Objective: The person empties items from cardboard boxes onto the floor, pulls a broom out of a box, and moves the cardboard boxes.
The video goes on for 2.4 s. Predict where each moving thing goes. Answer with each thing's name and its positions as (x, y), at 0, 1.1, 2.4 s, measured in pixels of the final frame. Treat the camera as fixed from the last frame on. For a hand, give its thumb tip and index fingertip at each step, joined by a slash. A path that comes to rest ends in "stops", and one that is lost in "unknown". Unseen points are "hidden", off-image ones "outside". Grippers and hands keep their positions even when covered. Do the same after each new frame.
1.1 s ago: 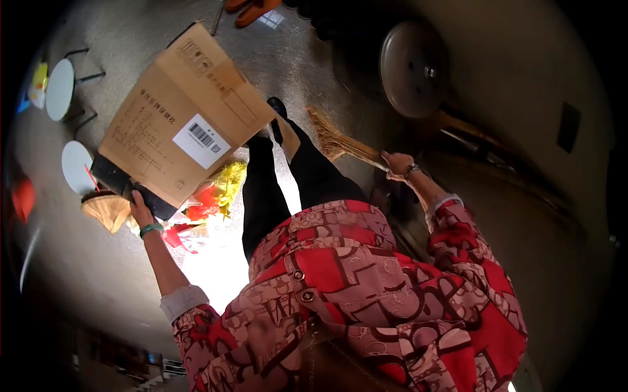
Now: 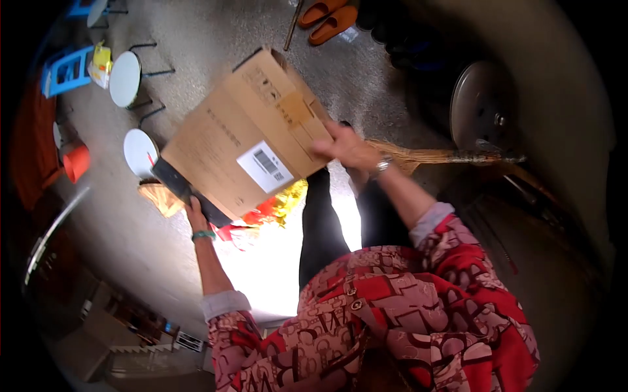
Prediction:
brown cardboard box with black tape: (245, 137) (243, 94) (162, 173)
left hand: (193, 197)/(193, 190) (277, 146)/(244, 114) (172, 260)/(166, 248)
right hand: (320, 147)/(321, 134) (310, 122)/(306, 120) (231, 107)/(229, 79)

